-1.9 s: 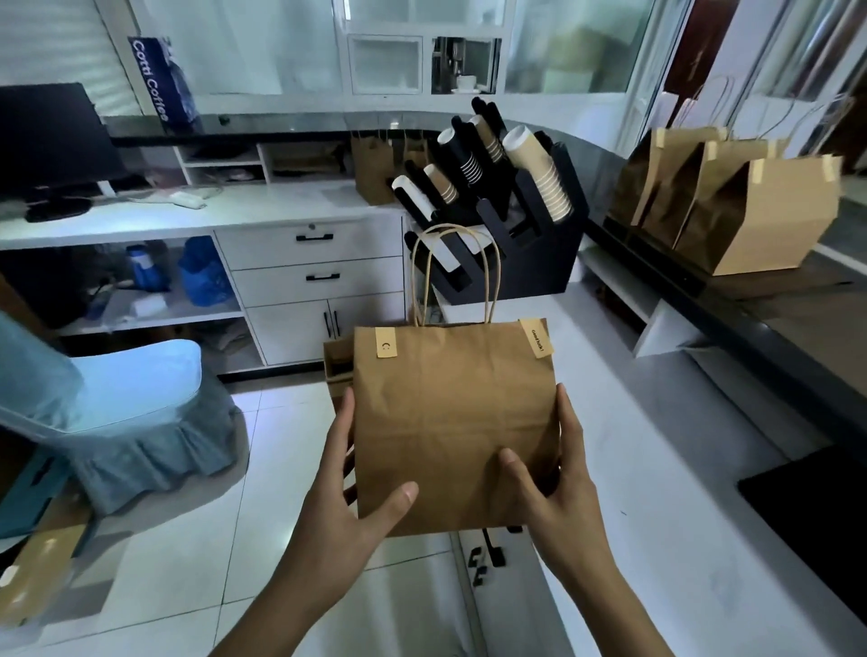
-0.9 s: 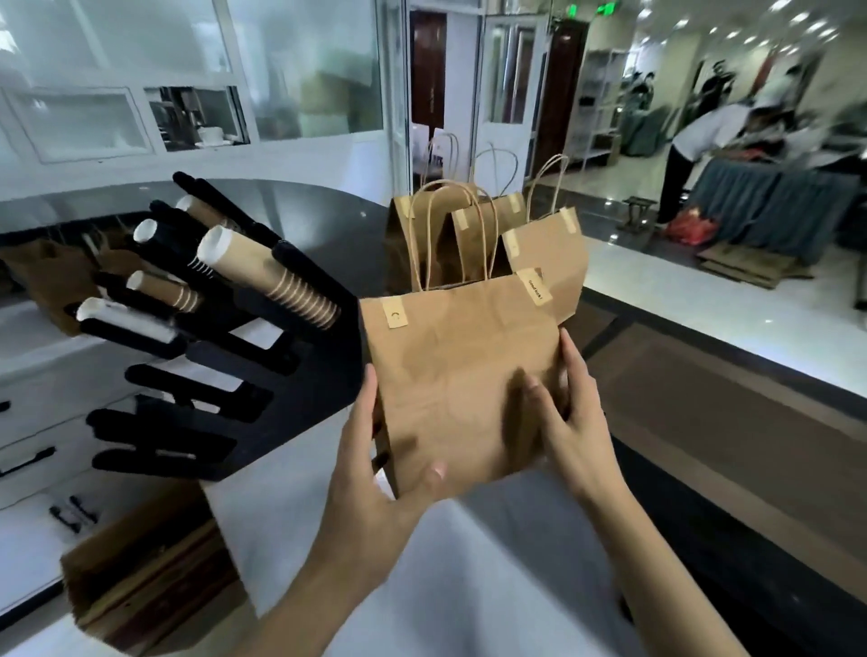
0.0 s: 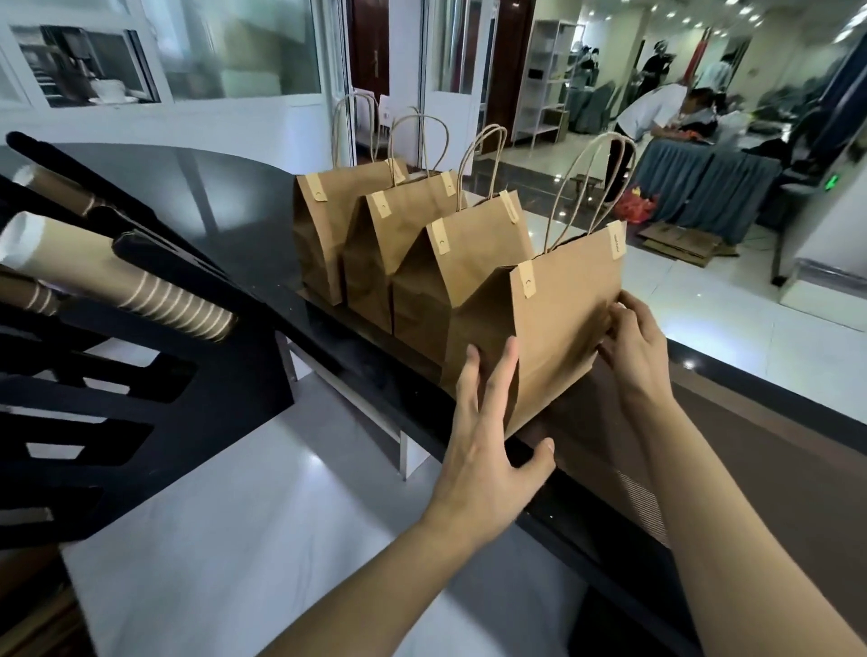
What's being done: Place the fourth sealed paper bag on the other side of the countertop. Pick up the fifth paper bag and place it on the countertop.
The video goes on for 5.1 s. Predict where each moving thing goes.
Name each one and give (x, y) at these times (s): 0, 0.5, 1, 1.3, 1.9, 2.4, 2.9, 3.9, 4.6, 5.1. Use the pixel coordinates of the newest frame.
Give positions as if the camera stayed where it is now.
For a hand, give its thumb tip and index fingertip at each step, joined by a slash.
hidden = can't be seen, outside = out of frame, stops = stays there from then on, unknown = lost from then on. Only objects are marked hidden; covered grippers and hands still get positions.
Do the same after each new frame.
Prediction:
left hand: (551, 441)/(516, 340) (557, 413)/(527, 319) (556, 420)/(527, 326) (551, 443)/(527, 354) (545, 516)/(534, 419) outside/(615, 561) outside unknown
right hand: (619, 309)/(608, 293) (609, 296)/(607, 283) (604, 307)/(619, 291) (596, 338)/(615, 314) (660, 473)/(687, 429) outside outside unknown

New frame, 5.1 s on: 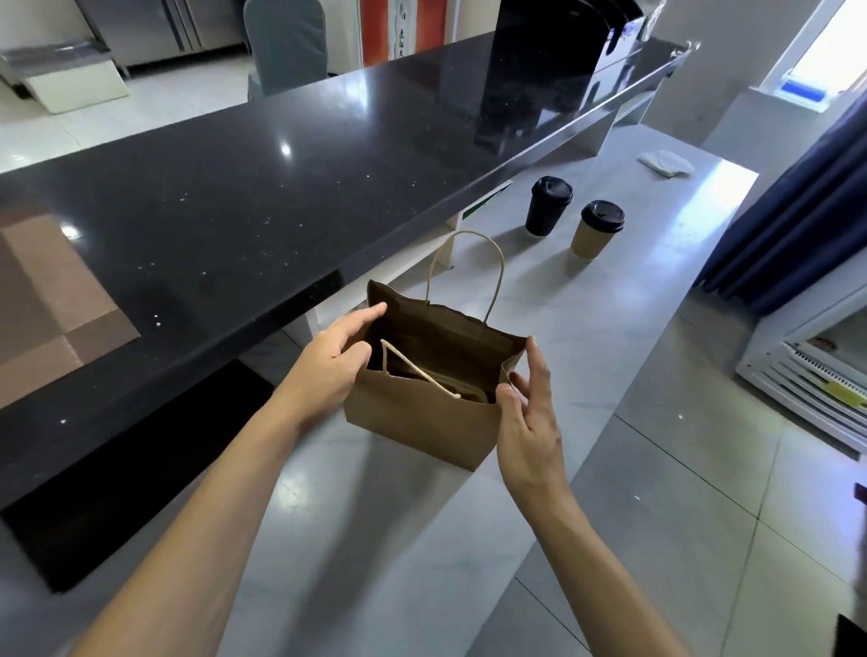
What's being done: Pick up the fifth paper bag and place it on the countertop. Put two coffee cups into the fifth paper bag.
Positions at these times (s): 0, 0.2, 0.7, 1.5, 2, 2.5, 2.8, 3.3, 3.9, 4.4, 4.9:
open brown paper bag: (433, 378) (439, 382) (540, 381) (658, 343) (621, 278) (593, 266) (586, 259) (586, 252) (591, 248) (592, 244) (595, 241)
tan coffee cup with black lid: (596, 229) (596, 229) (596, 229) (596, 229) (596, 229) (596, 229) (596, 229) (596, 229) (589, 228) (584, 229) (624, 161)
left hand: (361, 351)/(386, 306) (375, 363)/(384, 301) (496, 369)/(489, 297) (649, 337)/(621, 277) (616, 274)/(577, 227) (607, 275)/(559, 222) (605, 266)/(559, 216) (593, 239)/(581, 217) (647, 236)/(570, 211) (650, 237)/(570, 207) (658, 230)/(567, 205)
right hand: (509, 384)/(532, 336) (530, 388)/(548, 338) (647, 383)/(665, 337) (753, 318)/(766, 280) (692, 237)/(698, 202) (648, 216)/(643, 185) (632, 204)/(624, 174) (635, 203)/(622, 172) (614, 232)/(594, 192) (604, 228)/(595, 196) (665, 155)/(648, 118)

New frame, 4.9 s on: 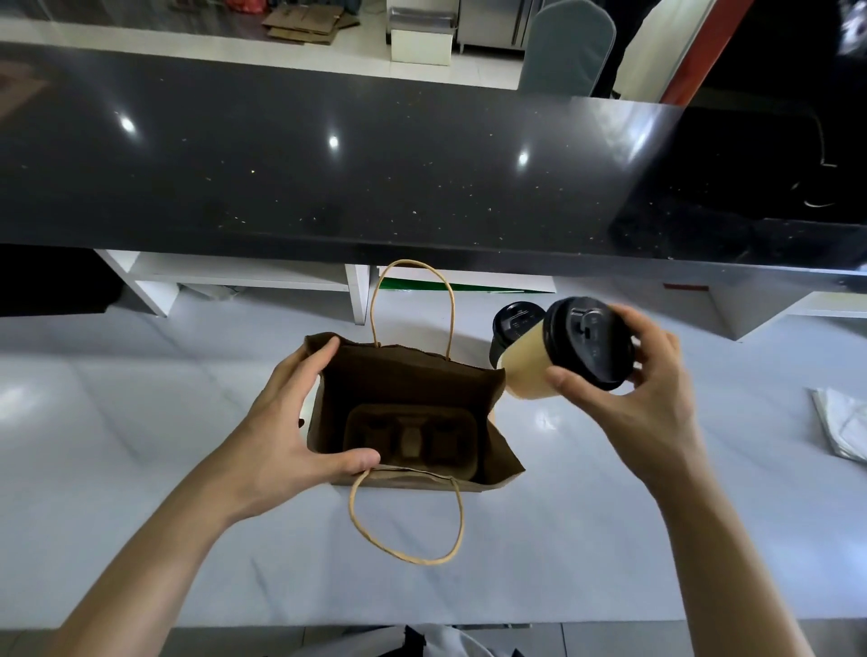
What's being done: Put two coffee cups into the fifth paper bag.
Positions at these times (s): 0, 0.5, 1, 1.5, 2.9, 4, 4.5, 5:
open brown paper bag: (408, 415) (401, 430) (393, 424) (390, 425) (394, 420) (407, 416) (405, 417) (401, 426)
tan coffee cup with black lid: (566, 350) (463, 369) (395, 398) (382, 413) (363, 416) (361, 427) stops
black ribbed coffee cup: (515, 329) (515, 329) (515, 329) (515, 329) (515, 329) (513, 332) (545, 321) (505, 331)
right hand: (555, 381)/(602, 308) (473, 434)/(484, 307) (402, 445)/(383, 349) (410, 435)/(357, 368) (371, 430)/(346, 368) (497, 344)/(534, 305) (537, 323)/(585, 284) (553, 350)/(556, 266)

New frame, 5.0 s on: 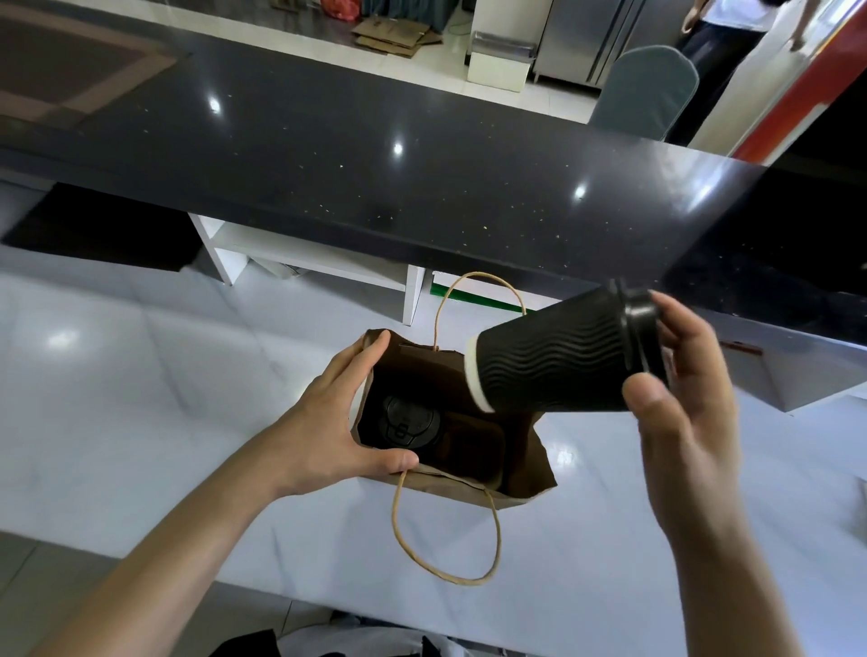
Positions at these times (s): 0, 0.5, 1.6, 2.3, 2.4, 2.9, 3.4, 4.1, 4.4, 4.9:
open brown paper bag: (450, 427) (439, 428) (444, 427) (448, 423) (448, 422) (449, 421) (448, 423) (448, 419) (460, 428) (564, 495)
tan coffee cup with black lid: (405, 423) (405, 423) (405, 423) (405, 423) (405, 423) (405, 423) (405, 423) (405, 423) (416, 426) (513, 479)
black ribbed coffee cup: (569, 355) (463, 394) (471, 425) (473, 429) (472, 431) (467, 440) (465, 443) (474, 444) (484, 457) (581, 526)
left hand: (420, 469)/(390, 328) (413, 471)/(387, 330) (416, 468)/(385, 329) (418, 464)/(388, 326) (416, 463)/(388, 326) (417, 465)/(390, 326) (416, 469)/(391, 329) (412, 468)/(396, 325) (418, 481)/(418, 330) (524, 553)/(532, 373)
right hand: (626, 380)/(636, 300) (459, 431)/(509, 358) (498, 440)/(473, 390) (496, 433)/(476, 396) (495, 435)/(472, 395) (496, 430)/(465, 402) (493, 423)/(462, 399) (526, 457)/(533, 411) (551, 478)/(550, 417) (680, 573)/(689, 500)

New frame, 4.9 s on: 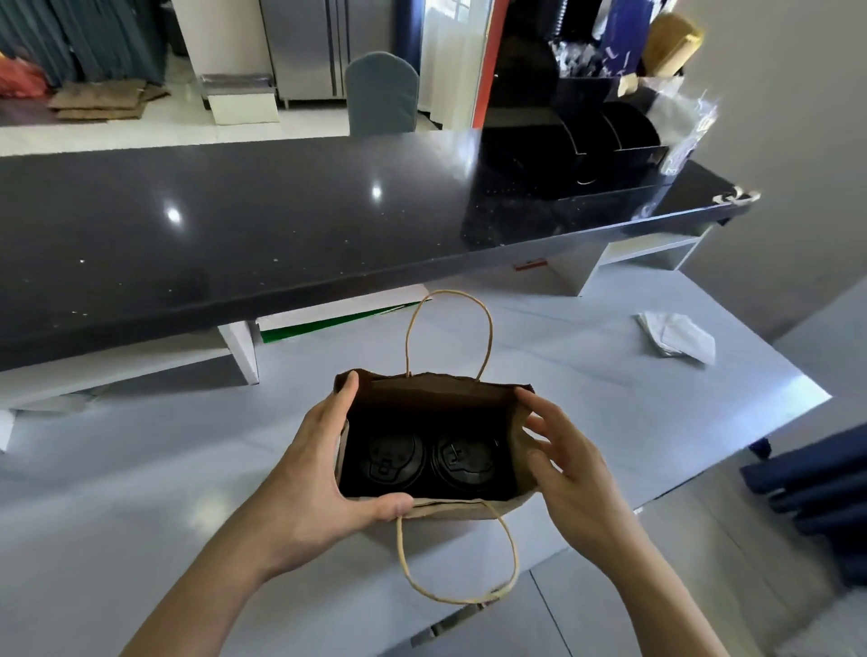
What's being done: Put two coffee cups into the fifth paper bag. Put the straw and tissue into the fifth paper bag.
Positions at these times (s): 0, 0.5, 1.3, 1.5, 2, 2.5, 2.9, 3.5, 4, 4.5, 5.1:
open brown paper bag: (433, 446) (576, 453) (635, 413) (621, 392) (592, 374) (578, 371) (567, 367) stops
tan coffee cup with black lid: (393, 459) (668, 476) (758, 401) (724, 366) (677, 338) (676, 330) stops
black ribbed coffee cup: (465, 461) (732, 486) (817, 405) (781, 364) (730, 327) (730, 310) stops
left hand: (422, 510)/(363, 365) (725, 536)/(636, 382) (823, 437)/(736, 330) (781, 389)/(701, 301) (733, 348)/(655, 282) (720, 332)/(649, 280) (718, 297)/(668, 261) (724, 191)/(713, 157) (674, 95)/(671, 74) (614, 86)/(599, 67) (602, 93)/(595, 76)
right hand: (544, 448)/(522, 393) (781, 476)/(775, 419) (844, 398)/(840, 352) (803, 359)/(797, 317) (744, 318)/(729, 283) (732, 299)/(722, 269) (736, 282)/(728, 254) (741, 181)/(741, 157) (683, 87)/(682, 81) (596, 56)/(590, 52) (572, 62)/(565, 64)

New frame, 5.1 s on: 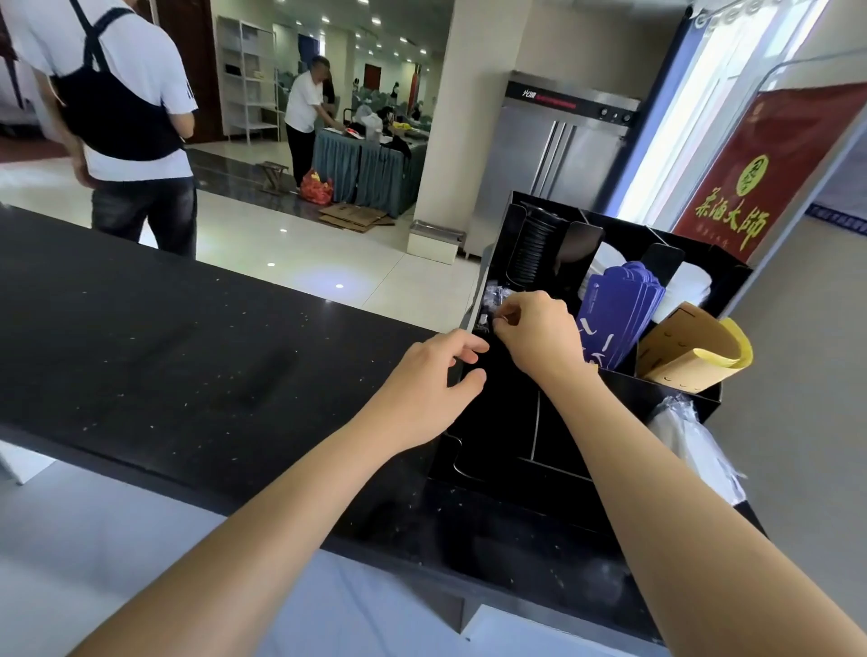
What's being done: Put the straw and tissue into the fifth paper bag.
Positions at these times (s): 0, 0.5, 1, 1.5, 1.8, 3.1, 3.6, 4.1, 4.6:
plastic-wrapped black straws: (499, 309) (555, 290) (563, 340) (538, 538) (587, 631) outside hidden hidden hidden
left hand: (478, 372)/(487, 347) (492, 338)/(505, 314) (556, 383)/(552, 344) (526, 584)/(532, 564) outside/(538, 631) outside outside outside outside
right hand: (502, 318)/(498, 316) (574, 265)/(565, 264) (618, 298)/(611, 297) (530, 563)/(551, 547) outside outside outside outside outside

